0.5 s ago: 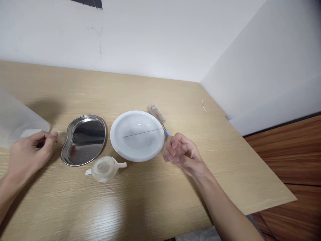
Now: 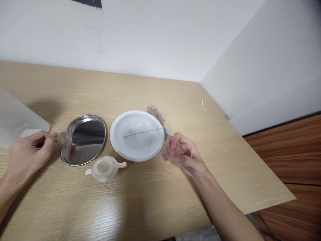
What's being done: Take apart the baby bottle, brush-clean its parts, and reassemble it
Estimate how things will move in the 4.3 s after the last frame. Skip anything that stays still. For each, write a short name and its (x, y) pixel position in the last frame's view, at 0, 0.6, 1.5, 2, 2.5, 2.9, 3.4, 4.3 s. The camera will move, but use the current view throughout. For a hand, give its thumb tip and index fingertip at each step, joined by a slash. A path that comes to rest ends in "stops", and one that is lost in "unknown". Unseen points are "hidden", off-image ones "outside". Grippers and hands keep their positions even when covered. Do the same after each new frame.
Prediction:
right hand: (173, 157)/(175, 150) (172, 157)/(175, 150) (173, 158)/(175, 150) (171, 157)/(174, 150) (167, 149)/(172, 145) (172, 142)/(173, 139) (179, 136)/(178, 148) (172, 135)/(174, 145)

